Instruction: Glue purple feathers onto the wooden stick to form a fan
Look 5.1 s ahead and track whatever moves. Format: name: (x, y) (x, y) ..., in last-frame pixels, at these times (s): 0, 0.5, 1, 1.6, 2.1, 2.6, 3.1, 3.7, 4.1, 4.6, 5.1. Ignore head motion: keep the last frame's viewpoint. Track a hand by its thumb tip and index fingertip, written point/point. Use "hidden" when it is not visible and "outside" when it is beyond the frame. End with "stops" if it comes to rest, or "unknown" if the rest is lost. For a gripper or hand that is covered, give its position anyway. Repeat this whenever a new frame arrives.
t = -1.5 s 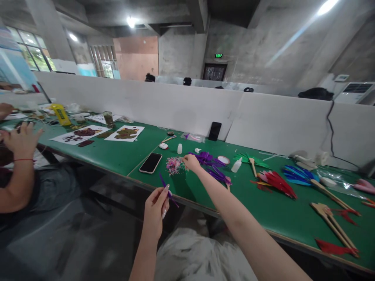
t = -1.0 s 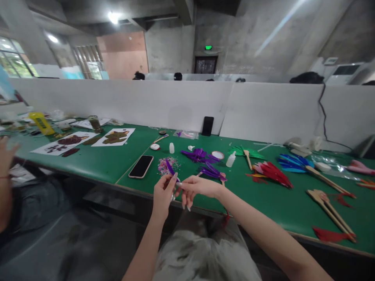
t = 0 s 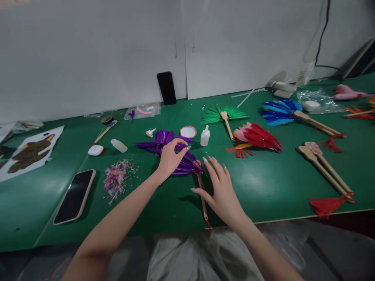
purple feather: (184, 151) (184, 152) (178, 152) (178, 154) (172, 150) (176, 154) (176, 154) (167, 148) (176, 154) (178, 154) (175, 152)
left hand: (189, 148)/(187, 145) (190, 150)/(188, 149) (180, 145)/(181, 144) (180, 150)/(180, 149) (172, 143)/(174, 142) (179, 149)/(179, 146) (179, 149)/(179, 147) (169, 142)/(170, 142) (179, 151)/(179, 144) (180, 149)/(180, 146) (177, 148)/(176, 146)
right hand: (196, 187)/(204, 159) (194, 185)/(199, 162) (195, 184)/(197, 164) stops

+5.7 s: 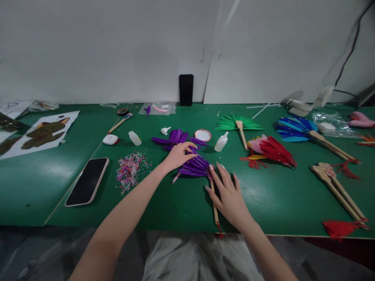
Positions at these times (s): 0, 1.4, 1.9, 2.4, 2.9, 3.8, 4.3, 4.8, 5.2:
purple feather: (193, 156) (178, 144) (173, 151) (172, 157) (179, 154) (198, 155) stops
left hand: (197, 155)/(197, 149) (183, 147)/(183, 141) (178, 155)/(180, 149) (170, 158)/(176, 153) (179, 155)/(181, 153) (204, 165)/(198, 170) (203, 161)/(193, 167) (204, 164)/(195, 170) (203, 161)/(194, 167)

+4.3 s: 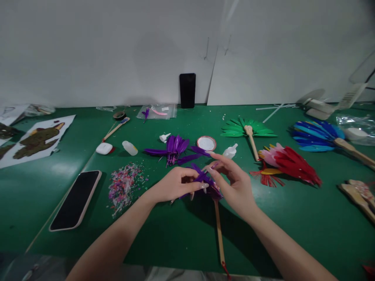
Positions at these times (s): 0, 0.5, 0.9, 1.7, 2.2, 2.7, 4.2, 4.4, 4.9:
left hand: (207, 186)/(195, 191) (209, 189)/(198, 194) (207, 185)/(196, 191) (208, 190)/(199, 196) (206, 186)/(194, 192) (202, 179)/(200, 184) (198, 185)/(196, 190) (197, 184)/(195, 191) (200, 180)/(195, 185)
right hand: (213, 170)/(211, 155) (217, 167)/(211, 159) (213, 170)/(212, 154) (220, 170)/(212, 159) (213, 166)/(209, 168) (214, 165)/(212, 177) (204, 179)/(206, 187) (206, 187)/(206, 195) (206, 177)/(206, 186)

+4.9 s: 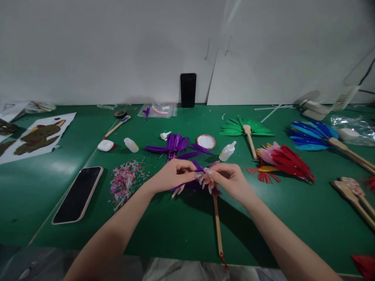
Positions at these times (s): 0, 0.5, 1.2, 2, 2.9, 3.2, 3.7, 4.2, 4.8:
purple feather: (199, 169) (199, 171) (198, 174) (198, 176) (198, 180) (198, 180) (197, 180) (194, 182) (186, 178)
left hand: (200, 175)/(195, 180) (200, 176)/(199, 173) (200, 174)/(201, 175) (200, 178)/(197, 179) (202, 176)/(192, 187) (199, 173)/(188, 183) (199, 175)/(189, 184) (200, 177)/(190, 187) (196, 171)/(189, 179)
right hand: (206, 172)/(205, 180) (206, 166)/(207, 177) (206, 168)/(206, 179) (209, 169)/(212, 185) (211, 178)/(212, 194) (211, 179)/(212, 196) (207, 176)/(208, 188) (210, 178)/(207, 193) (206, 189)/(201, 202)

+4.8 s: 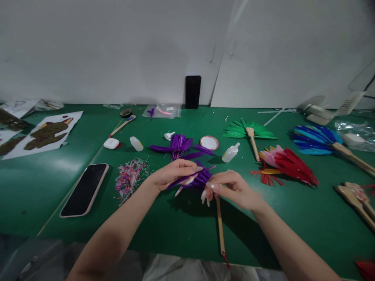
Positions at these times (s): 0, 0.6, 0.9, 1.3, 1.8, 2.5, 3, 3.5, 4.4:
purple feather: (190, 176) (113, 143) (112, 143) (144, 169) (191, 169) (212, 169) (210, 172) (209, 173) (206, 172)
left hand: (200, 169)/(193, 177) (125, 127)/(124, 143) (125, 128)/(126, 142) (166, 155)/(162, 165) (201, 170)/(198, 170) (212, 161)/(200, 167) (213, 167)/(201, 171) (213, 168)/(202, 172) (207, 166)/(200, 169)
right hand: (210, 187)/(205, 200) (147, 181)/(162, 194) (140, 179)/(140, 171) (179, 164)/(173, 151) (211, 191)/(211, 200) (221, 228)/(224, 202) (214, 212)/(222, 187) (215, 210)/(218, 188) (215, 210)/(218, 188)

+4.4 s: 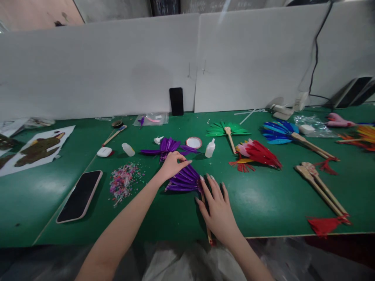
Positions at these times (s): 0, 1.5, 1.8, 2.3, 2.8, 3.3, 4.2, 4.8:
left hand: (191, 161)/(186, 165) (188, 162)/(182, 171) (193, 164)/(189, 168) (192, 163)/(185, 170) (190, 163)/(186, 169) (161, 149)/(160, 149) (172, 157)/(169, 159) (166, 151)/(167, 158)

